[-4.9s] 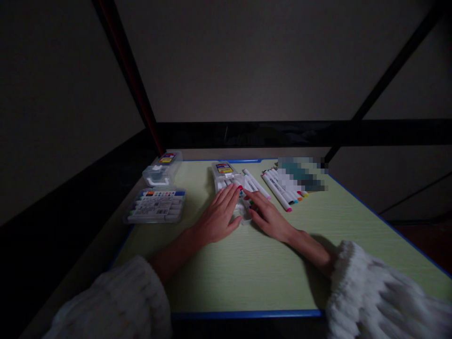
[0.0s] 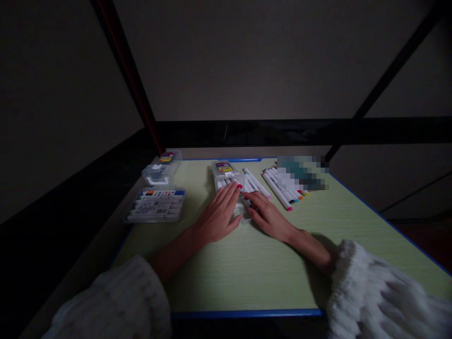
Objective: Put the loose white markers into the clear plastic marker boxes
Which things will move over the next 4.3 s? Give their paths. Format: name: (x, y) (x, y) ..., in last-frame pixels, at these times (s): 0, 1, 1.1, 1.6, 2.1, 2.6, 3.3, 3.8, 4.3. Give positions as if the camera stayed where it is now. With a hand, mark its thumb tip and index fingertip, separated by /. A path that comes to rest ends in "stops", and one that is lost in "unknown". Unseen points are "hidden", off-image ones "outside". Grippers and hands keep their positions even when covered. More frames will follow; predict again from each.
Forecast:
left hand: (240, 216)/(243, 190) (237, 215)/(246, 201) (236, 216)/(245, 209) (235, 222)/(238, 224) (235, 229)/(236, 230) (231, 225)/(235, 226) (234, 227)/(236, 229) stops

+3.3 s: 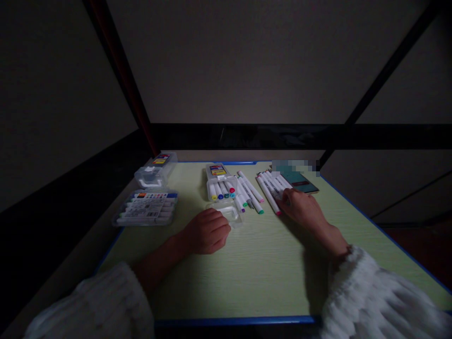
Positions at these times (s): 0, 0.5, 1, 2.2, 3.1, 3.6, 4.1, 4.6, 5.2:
white marker with black ends: hidden (272, 190) (272, 190) (269, 188) (266, 177) (261, 175) (256, 175) (250, 179) (245, 186)
left hand: (227, 232)/(229, 234) (227, 232)/(228, 234) (228, 232)/(229, 235) (228, 233)/(227, 235) (228, 231)/(227, 234) (228, 228)/(228, 231) (226, 223)/(229, 226) (223, 213)/(229, 212) (215, 200)/(203, 180)
right hand: (281, 200)/(285, 202) (274, 204)/(283, 203) (273, 204)/(282, 205) (276, 200)/(282, 207) (273, 195)/(279, 203) (271, 195)/(276, 202) (269, 196)/(273, 199) (267, 199)/(271, 200) (266, 202)/(269, 203)

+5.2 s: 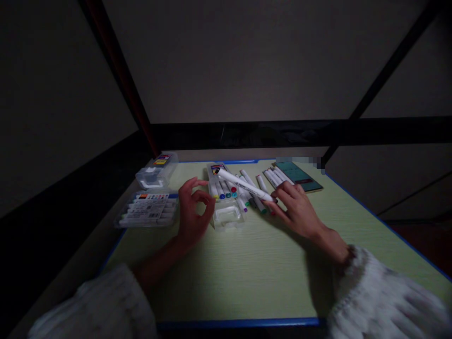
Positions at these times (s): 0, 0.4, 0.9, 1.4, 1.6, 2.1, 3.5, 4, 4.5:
white marker with black ends: (245, 186) (241, 193) (241, 200) (241, 200) (241, 200) (241, 201) (247, 198) (250, 200) (251, 204)
left hand: (214, 200)/(201, 181) (214, 196)/(201, 178) (216, 196)/(211, 186) (214, 195)/(214, 195) (213, 195)/(214, 197) (213, 195)/(212, 199) (218, 200)/(215, 210) (228, 209)/(230, 206) (236, 222)/(239, 211)
right hand: (267, 202)/(270, 203) (265, 205)/(269, 205) (264, 206)/(268, 207) (264, 207)/(267, 206) (265, 206)/(266, 206) (263, 208)/(266, 207) (269, 193)/(272, 196) (272, 188)/(272, 193) (267, 189)/(267, 195)

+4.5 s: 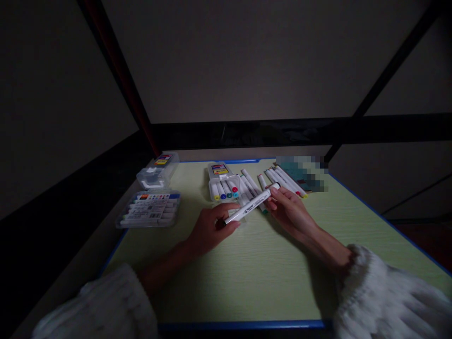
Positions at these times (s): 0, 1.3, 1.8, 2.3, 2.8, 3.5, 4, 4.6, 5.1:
white marker with black ends: (252, 204) (257, 221) (255, 232) (254, 241) (249, 236) (243, 226) (241, 220) (239, 216) (238, 213)
left hand: (238, 223)/(240, 212) (251, 257)/(264, 235) (252, 253)/(262, 240) (256, 263)/(259, 252) (254, 256)/(254, 247) (250, 244)/(254, 232) (247, 238)/(248, 226) (245, 233)/(251, 215) (242, 229)/(248, 214)
right hand: (269, 189)/(269, 195) (260, 194)/(258, 203) (254, 201)/(252, 211) (250, 208)/(251, 218) (247, 223)/(249, 232) (246, 223)/(252, 238) (245, 225)/(248, 237) (244, 227)/(238, 233) (245, 228)/(245, 238)

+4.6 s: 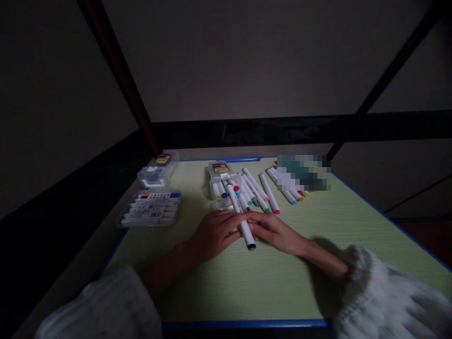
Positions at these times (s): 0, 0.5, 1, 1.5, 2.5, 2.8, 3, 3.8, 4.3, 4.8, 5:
white marker with black ends: (240, 215) (239, 212) (239, 209) (239, 207) (238, 207) (236, 205) (236, 204) (236, 203) stops
left hand: (246, 232)/(252, 214) (243, 228)/(249, 214) (242, 227)/(248, 209) (241, 225)/(248, 202) (239, 224)/(247, 204) (237, 223)/(246, 201) (236, 222)/(244, 198) (236, 222)/(243, 196) (236, 223)/(243, 196) (239, 226)/(249, 204) (240, 227)/(251, 208)
right hand: (245, 227)/(239, 232) (246, 228)/(246, 238) (246, 226)/(248, 236) (247, 226)/(249, 236) (246, 225)/(248, 234) (246, 226)/(249, 236) stops

